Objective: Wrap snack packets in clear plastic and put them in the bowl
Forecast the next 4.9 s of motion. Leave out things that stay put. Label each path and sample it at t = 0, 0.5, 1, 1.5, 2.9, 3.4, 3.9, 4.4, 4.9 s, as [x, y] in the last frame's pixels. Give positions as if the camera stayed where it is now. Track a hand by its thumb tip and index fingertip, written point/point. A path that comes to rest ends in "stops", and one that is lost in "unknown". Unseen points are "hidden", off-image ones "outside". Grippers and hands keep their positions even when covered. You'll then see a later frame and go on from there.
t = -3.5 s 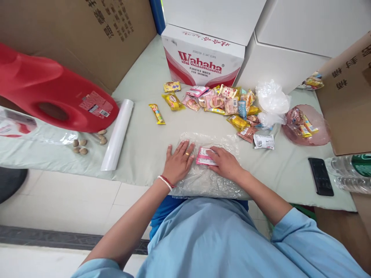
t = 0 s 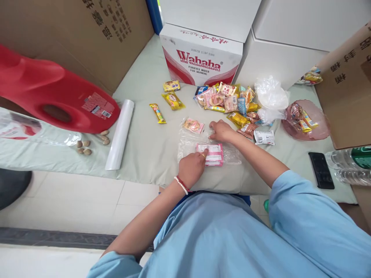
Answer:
clear plastic sheet: [209, 150] [202, 153] [205, 158] [210, 156] [210, 156] [250, 152] [308, 118] [311, 120] [311, 120]
bright pink wafer packet: [210, 154] [208, 156] [207, 158] [209, 157] [209, 156] [252, 152] [308, 118] [311, 120] [311, 120]
clear plastic sheet: [270, 116] [270, 116] [270, 116] [270, 116] [270, 116] [270, 116] [270, 116] [269, 113] [235, 145]
left hand: [203, 158]/[206, 151] [203, 161]/[205, 162] [194, 139]/[189, 141] [205, 156]/[207, 154] [208, 160]/[205, 150] [217, 178]/[225, 170] [198, 168]/[201, 165] [197, 169]/[200, 166] [214, 160]/[214, 161]
right hand: [211, 137]/[210, 130] [211, 162]/[205, 161] [213, 165]/[201, 165] [213, 167]/[205, 169] [216, 154]/[214, 156] [265, 150]/[260, 147] [314, 114]/[308, 118] [284, 106]/[280, 106] [248, 149]/[245, 150]

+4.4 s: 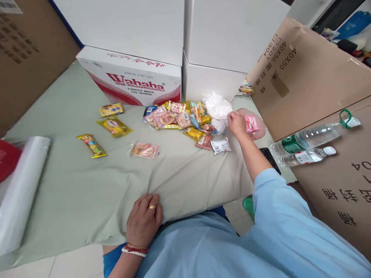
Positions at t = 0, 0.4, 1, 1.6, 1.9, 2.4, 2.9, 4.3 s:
clear plastic sheet: [220, 124] [188, 164] [182, 181] [168, 199] [169, 189] [175, 192] [171, 182] [183, 185]
left hand: [157, 201]/[160, 195] [169, 187]/[173, 186] [181, 187]/[179, 187] [149, 184]/[149, 191] [131, 184]/[132, 193] [137, 186]/[144, 190] [139, 187]/[139, 189] [176, 171]/[173, 176]
right hand: [230, 117]/[228, 116] [201, 167]/[200, 167] [187, 185]/[191, 169] [174, 188]/[176, 177] [196, 172]/[197, 169] [180, 172]/[179, 163] [190, 164]/[188, 166] [204, 199]/[204, 204]

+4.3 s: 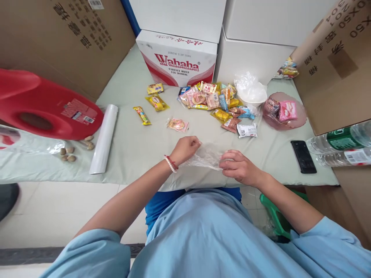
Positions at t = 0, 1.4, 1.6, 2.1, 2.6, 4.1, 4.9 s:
clear plastic sheet: [206, 157] [205, 155] [201, 159] [203, 157] [197, 162] stops
yellow and blue snack packet: [221, 115] [221, 115] [221, 115] [221, 115] [219, 114] [192, 157] [186, 159]
left hand: [201, 144]/[198, 148] [180, 161]/[183, 154] [177, 154]/[178, 152] [185, 160]/[187, 154] [184, 164]/[185, 152] [176, 159]/[177, 148] [175, 160]/[177, 148]
right hand: [225, 171]/[224, 176] [200, 176]/[196, 171] [188, 196]/[180, 194] [192, 193]/[189, 195] [224, 119]/[224, 114] [194, 148]/[190, 148] [193, 165]/[184, 151]

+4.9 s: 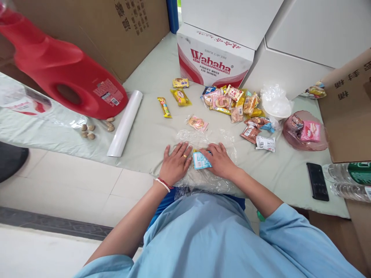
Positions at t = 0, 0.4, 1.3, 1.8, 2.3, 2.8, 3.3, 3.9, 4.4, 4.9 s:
clear plastic sheet: [206, 164] [206, 164] [205, 161] [207, 150] [209, 149] [205, 158] [206, 158] [211, 157] [199, 155] [218, 156]
yellow and blue snack packet: [201, 160] [203, 157] [205, 158] [205, 158] [206, 155] [203, 158] [200, 157] [203, 155] [199, 155] [219, 156]
right hand: [207, 167]/[201, 151] [202, 167]/[199, 150] [229, 182]/[225, 184] [225, 142]/[224, 140] [209, 134]/[208, 134] [209, 164]/[198, 162] [208, 165]/[200, 167] [227, 161]/[228, 159] [205, 152]/[199, 152] [223, 158]/[223, 157]

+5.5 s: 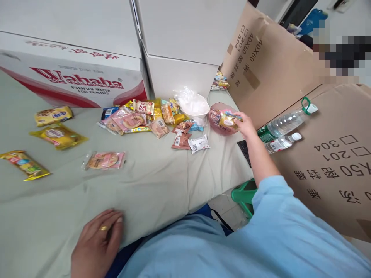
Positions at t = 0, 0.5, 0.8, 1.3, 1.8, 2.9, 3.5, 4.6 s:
clear plastic sheet: [228, 120] [215, 117] [222, 124] stops
yellow and blue snack packet: [228, 120] [215, 117] [222, 124] stops
clear plastic sheet: [200, 121] [200, 121] [201, 120] [155, 197] [147, 206] [152, 201] [152, 204] [128, 192]
left hand: [123, 220]/[127, 215] [123, 219]/[123, 216] [123, 220]/[125, 217] [148, 197]/[152, 199] [131, 216]/[131, 217] [141, 204]/[130, 192] [149, 204]/[147, 206] [60, 208]/[92, 196]
right hand: [235, 121]/[232, 116] [217, 117]/[213, 115] [200, 119]/[200, 119] [155, 199]/[157, 194] [167, 186]/[164, 174] [156, 193]/[161, 195] [154, 203]/[157, 183] [131, 171]/[126, 173]

